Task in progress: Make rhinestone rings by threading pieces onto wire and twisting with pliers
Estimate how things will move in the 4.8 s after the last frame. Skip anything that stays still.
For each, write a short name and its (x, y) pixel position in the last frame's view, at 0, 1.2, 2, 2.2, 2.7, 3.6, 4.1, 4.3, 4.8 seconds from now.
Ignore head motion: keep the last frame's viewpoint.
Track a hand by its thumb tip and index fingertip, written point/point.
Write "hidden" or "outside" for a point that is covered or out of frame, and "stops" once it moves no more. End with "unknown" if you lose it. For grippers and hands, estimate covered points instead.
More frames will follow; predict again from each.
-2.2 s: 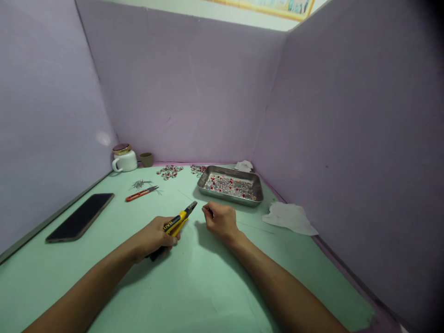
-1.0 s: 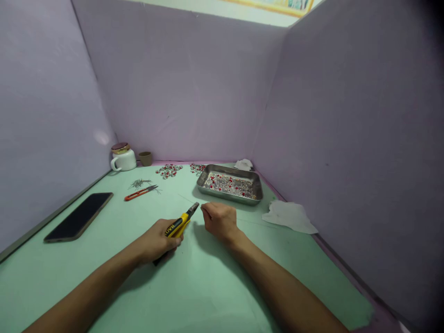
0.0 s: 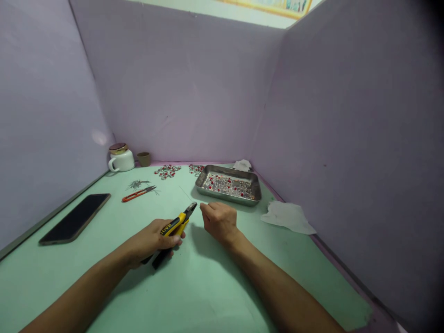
left hand: (182, 240)/(184, 238) (179, 241)/(178, 240) (179, 235)/(179, 236) (180, 236)/(178, 236) (178, 241)/(179, 234) (180, 241)/(183, 235) (179, 241)/(182, 234) (175, 241)/(181, 233) (172, 244)/(176, 237)
right hand: (205, 208)/(206, 216) (205, 209)/(206, 217) (205, 207)/(201, 207) (204, 208)/(200, 207) (203, 209)/(201, 210) (204, 205)/(204, 208) (206, 204)/(206, 207) (202, 204)/(209, 206) (198, 214)/(203, 214)

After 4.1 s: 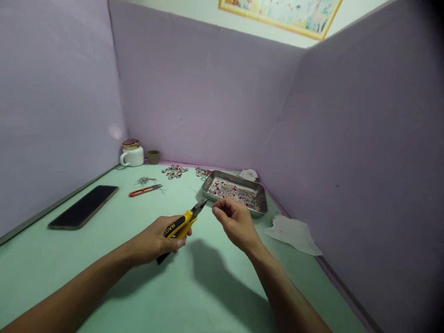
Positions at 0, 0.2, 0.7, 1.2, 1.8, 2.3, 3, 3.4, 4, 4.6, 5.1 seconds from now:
thin metal wire: (209, 203) (207, 202) (201, 211) (203, 210) (202, 208) (202, 208) (203, 206) (203, 206) (204, 207) (206, 206) (203, 209)
left hand: (185, 243)/(188, 237) (181, 242)/(187, 236) (176, 246)/(181, 238) (179, 243)/(183, 239) (180, 243)/(184, 237) (176, 242)/(180, 236) (182, 233)/(182, 230) (177, 234)/(175, 234) (166, 240)/(182, 228) (182, 246)/(183, 242) (168, 242)/(181, 225)
right hand: (214, 209)/(214, 212) (211, 209)/(217, 211) (204, 218)/(208, 219) (205, 217)/(208, 218) (206, 216)/(203, 213) (206, 215)/(203, 214) (209, 214)/(203, 213) (207, 210)/(201, 216) (206, 212)/(201, 224) (208, 210)/(204, 223) (205, 214)/(200, 225)

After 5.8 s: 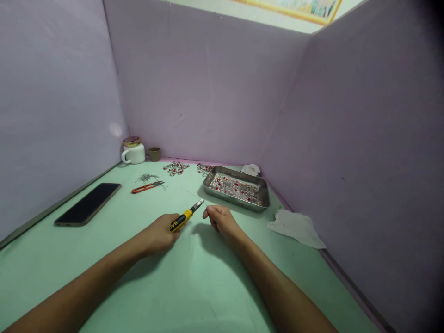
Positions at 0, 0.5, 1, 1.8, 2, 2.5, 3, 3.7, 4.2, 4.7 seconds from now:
left hand: (179, 235)/(182, 233) (171, 235)/(182, 222) (184, 243)/(190, 236) (181, 240)/(185, 235) (185, 241)/(190, 234) (170, 240)/(182, 224) (183, 240)/(189, 233) (177, 236)/(185, 226) (180, 240)/(180, 237) (178, 237)/(179, 233)

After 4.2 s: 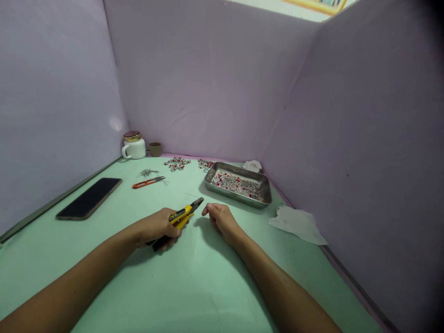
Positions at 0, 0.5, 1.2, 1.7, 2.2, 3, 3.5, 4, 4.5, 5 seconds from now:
left hand: (181, 235)/(181, 232) (178, 232)/(180, 228) (176, 230)/(184, 223) (176, 230)/(184, 223) (177, 231)/(184, 223) (187, 233)/(184, 230) (186, 232)/(185, 231) (183, 231)/(186, 229) (185, 232)/(182, 231) (181, 229)/(192, 217)

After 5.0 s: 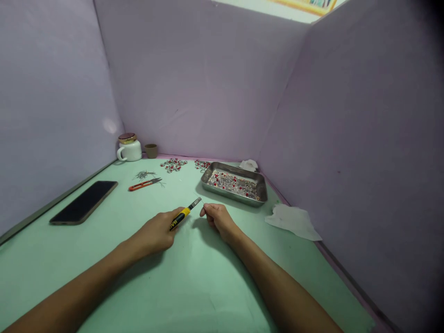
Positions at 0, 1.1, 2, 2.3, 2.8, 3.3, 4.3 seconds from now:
left hand: (177, 230)/(189, 217) (181, 235)/(186, 230) (183, 234)/(185, 230) (184, 234)/(183, 232) (176, 233)/(188, 215) (185, 235)/(188, 233) (183, 235)/(186, 231)
right hand: (204, 205)/(202, 215) (206, 205)/(211, 208) stops

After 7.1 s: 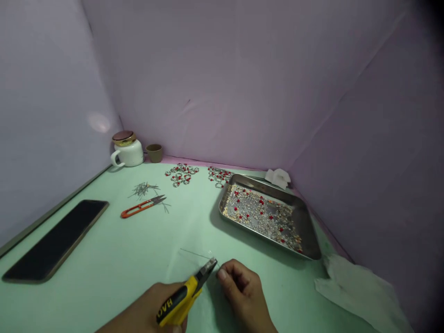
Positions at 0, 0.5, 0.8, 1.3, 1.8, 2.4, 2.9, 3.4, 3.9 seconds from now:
yellow and black pliers: hidden (186, 311) (189, 303) (186, 322) outside (186, 309) outside (186, 320) (186, 322)
thin metal wire: (214, 262) (219, 264) (224, 269) (223, 269) (223, 271) (222, 267) stops
right hand: (218, 270)/(222, 284) (224, 274)/(219, 281) (227, 278)/(223, 286) (227, 282)/(219, 291) (230, 289)/(224, 297) (228, 283)/(220, 288) (231, 285)/(229, 297) (230, 285)/(230, 299) (229, 284)/(221, 287)

